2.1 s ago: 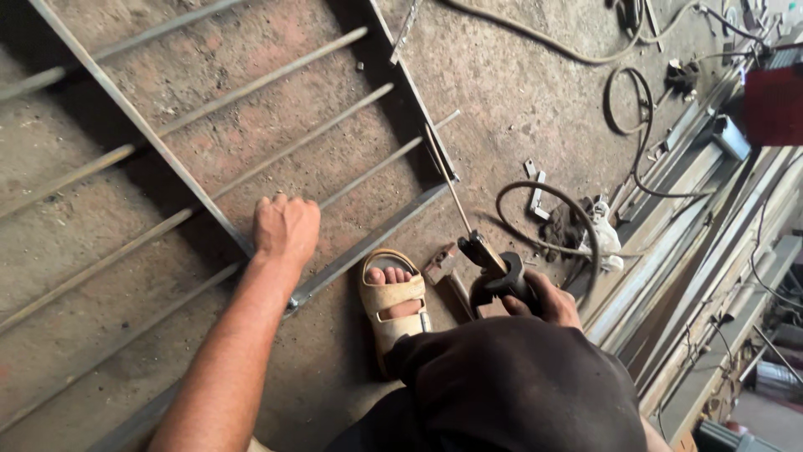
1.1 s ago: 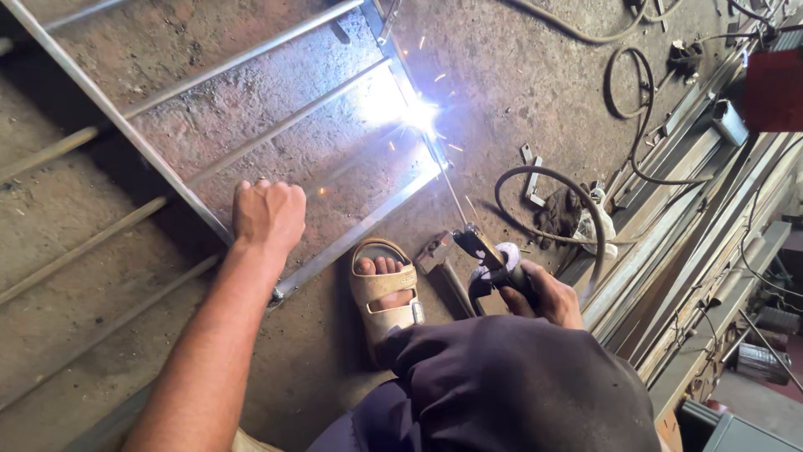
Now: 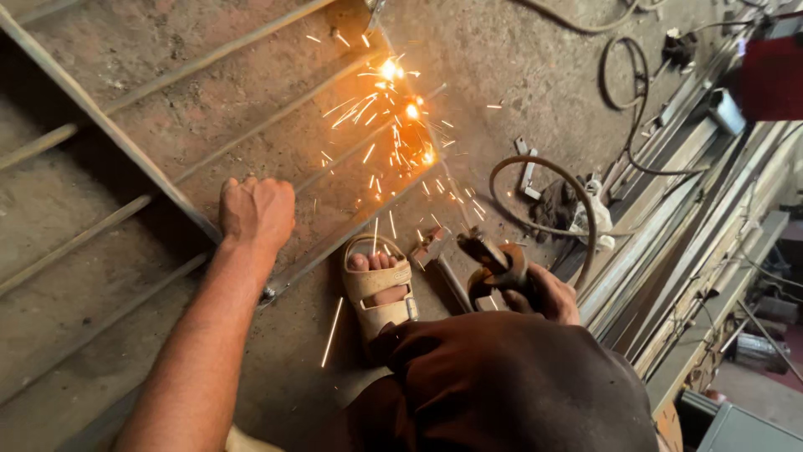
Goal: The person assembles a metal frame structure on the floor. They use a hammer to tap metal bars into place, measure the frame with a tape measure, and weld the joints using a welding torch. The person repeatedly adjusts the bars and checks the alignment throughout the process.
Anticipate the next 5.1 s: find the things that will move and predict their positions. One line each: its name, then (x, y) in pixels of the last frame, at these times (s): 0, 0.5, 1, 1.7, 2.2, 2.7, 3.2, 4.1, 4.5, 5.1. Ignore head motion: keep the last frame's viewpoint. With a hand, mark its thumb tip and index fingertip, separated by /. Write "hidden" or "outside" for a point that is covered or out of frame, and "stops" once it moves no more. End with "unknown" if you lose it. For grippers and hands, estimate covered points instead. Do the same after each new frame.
black welding electrode holder: (504, 269) (495, 271) (490, 267) (492, 263) (507, 236) (284, 203) (172, 380) (175, 374) (169, 378) (175, 382)
left hand: (287, 222)/(274, 212) (280, 218)/(271, 209) (278, 223)/(260, 219) (281, 220)/(267, 210) (270, 213)/(261, 215) (246, 232)/(227, 208) (155, 293)/(67, 289) (161, 290)/(73, 284) (159, 295)/(70, 289) (170, 291)/(77, 286)
right hand: (501, 291)/(507, 261) (497, 293)/(508, 267) (494, 289)/(500, 263) (494, 285)/(503, 260) (509, 257)/(512, 241) (257, 264)/(224, 243) (182, 445)/(135, 402) (190, 443)/(147, 395) (181, 446)/(136, 407) (182, 449)/(147, 413)

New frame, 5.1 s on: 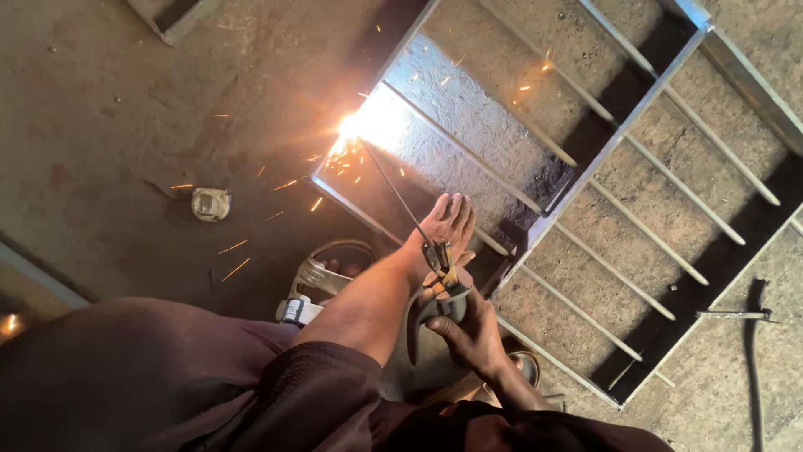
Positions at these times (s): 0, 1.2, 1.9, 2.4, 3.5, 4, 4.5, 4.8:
black welding electrode holder: (447, 291) outside outside stops
left hand: (468, 255)/(475, 204) (467, 235)/(458, 221) (562, 267)/(541, 250) (576, 337)/(575, 321) (604, 334)/(625, 306) (641, 260)/(659, 239) unknown
right hand: (429, 323)/(437, 284) outside (517, 440)/(536, 435) (520, 445)/(563, 445) outside outside/(587, 447) (684, 382)/(710, 361) (635, 351)/(653, 327)

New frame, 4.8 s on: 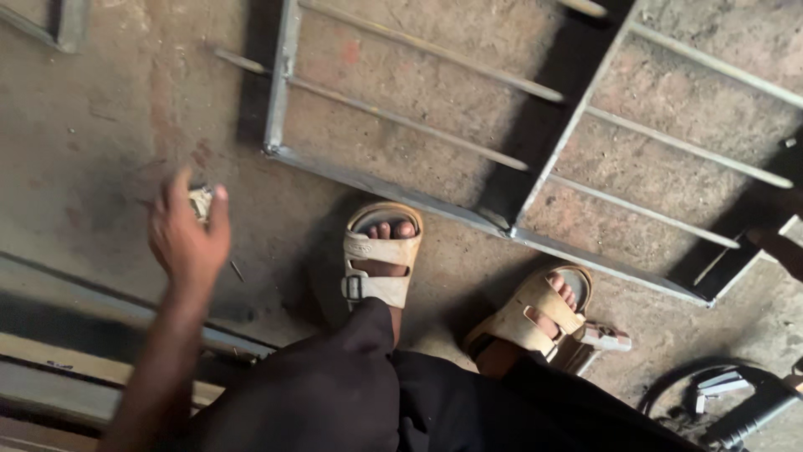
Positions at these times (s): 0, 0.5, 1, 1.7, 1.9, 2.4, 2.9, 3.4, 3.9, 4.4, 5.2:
white and blue tape measure: (199, 203) (191, 207) outside (727, 264) (793, 269) (790, 236) outside (742, 106) (733, 114) (732, 116) (728, 119)
left hand: (229, 187)/(192, 163) (205, 202)/(187, 186) outside (770, 136)/(751, 152) outside outside outside outside outside outside outside
right hand: (711, 224)/(737, 188) (701, 210)/(729, 172) outside (694, 260)/(731, 242) (760, 256)/(778, 245) outside/(781, 211) outside (753, 93)/(775, 76) (744, 96)/(751, 86) (745, 98)/(748, 90) (741, 101)/(747, 96)

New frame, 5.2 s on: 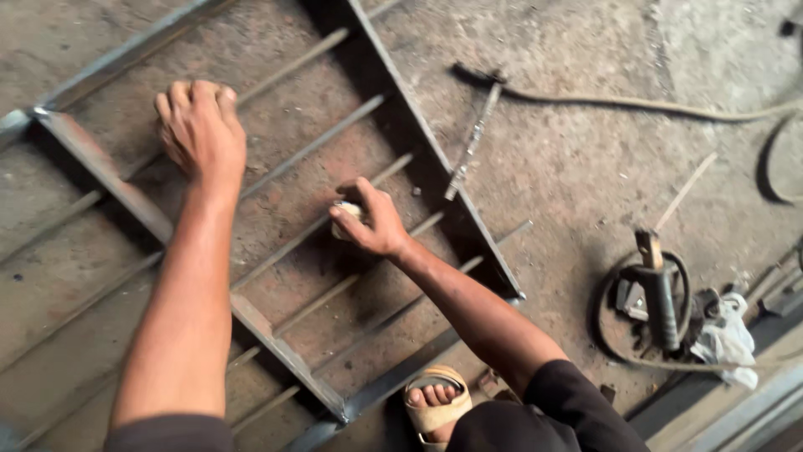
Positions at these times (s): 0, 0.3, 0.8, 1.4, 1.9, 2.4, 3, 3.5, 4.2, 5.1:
metal-handled hammer: (492, 383) (492, 383) (492, 383) (531, 347) (526, 170) outside (598, 7) (601, 79) stops
white and blue tape measure: (346, 218) (353, 216) (512, 198) (512, 198) (512, 198) (512, 198) (512, 198) (520, 193) (508, 209) (525, 220)
long round steel rod: (113, 188) (145, 185) (145, 185) (145, 185) (153, 129) (150, 121) (153, 123) (152, 127) (124, 153) (134, 156)
left hand: (238, 96)/(220, 100) (320, 238)/(309, 219) (273, 283)/(271, 262) (264, 119)/(222, 83) (279, 103)/(229, 67) (282, 111)/(226, 72) (279, 110)/(221, 73) (258, 96)/(224, 80) (218, 103)/(203, 110) (414, 223)/(405, 203)
right hand: (333, 211)/(341, 189) (351, 206)/(353, 194) (533, 292)/(545, 291) (528, 352)/(536, 335) outside (528, 1)/(538, 1) (590, 18)/(603, 17) (514, 193)/(521, 175) (499, 204)/(504, 190) (518, 215)/(530, 184)

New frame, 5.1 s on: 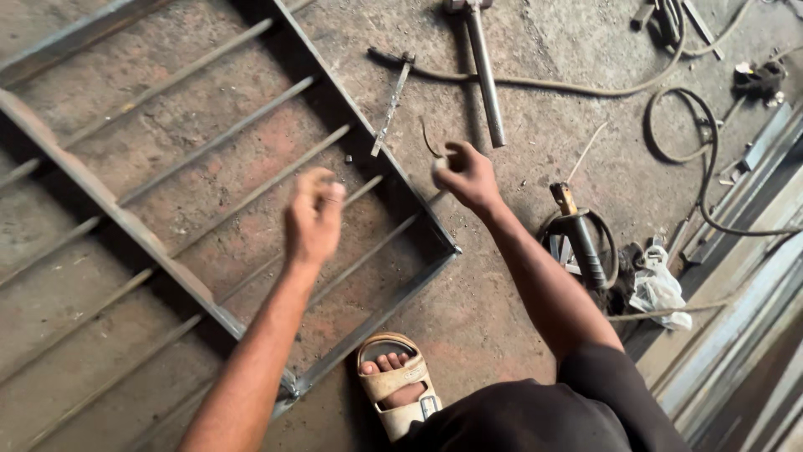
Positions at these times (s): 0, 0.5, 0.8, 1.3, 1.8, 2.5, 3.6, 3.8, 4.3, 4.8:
metal-handled hammer: (482, 60) (482, 60) (482, 60) (482, 60) (482, 60) (482, 60) (440, 14) (416, 16) outside (492, 26)
white and blue tape measure: (443, 172) (434, 239) (433, 233) outside outside hidden hidden outside outside outside
long round steel rod: (50, 153) (50, 153) (50, 153) (50, 153) (116, 185) (113, 192) (88, 181) (91, 184) (91, 183) (71, 187)
left hand: (337, 186)/(328, 174) (408, 226)/(420, 217) (419, 223)/(418, 226) (265, 64)/(203, 52) (274, 92)/(215, 78) (274, 92)/(218, 78) (275, 79)/(218, 59) (273, 77)/(217, 59) (269, 72)/(214, 55) (265, 77)/(205, 51)
right hand: (437, 170)/(444, 143) (436, 243)/(440, 201) (419, 249)/(416, 206) outside outside outside outside outside outside outside

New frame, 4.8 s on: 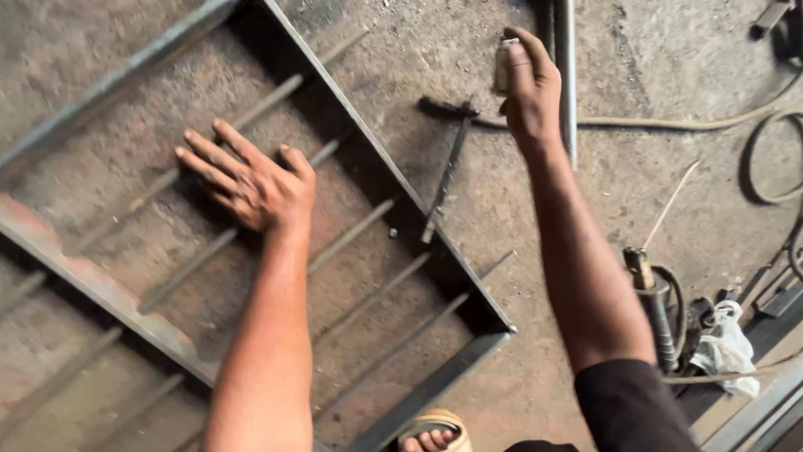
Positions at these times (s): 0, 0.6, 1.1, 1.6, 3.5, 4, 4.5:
white and blue tape measure: (508, 68) (376, 297) (519, 10) outside hidden (401, 251) outside
long round steel rod: (60, 264) (17, 291) (17, 291) (71, 256) (67, 234) (25, 235) outside
left hand: (281, 141)/(211, 114) (252, 248)/(280, 278) (237, 136)/(165, 116) (262, 128)/(200, 113) (263, 116)/(199, 100) (246, 115)/(188, 87) outside
right hand: (505, 58)/(498, 38) (348, 265)/(368, 220) (497, 26)/(519, 9) outside unknown

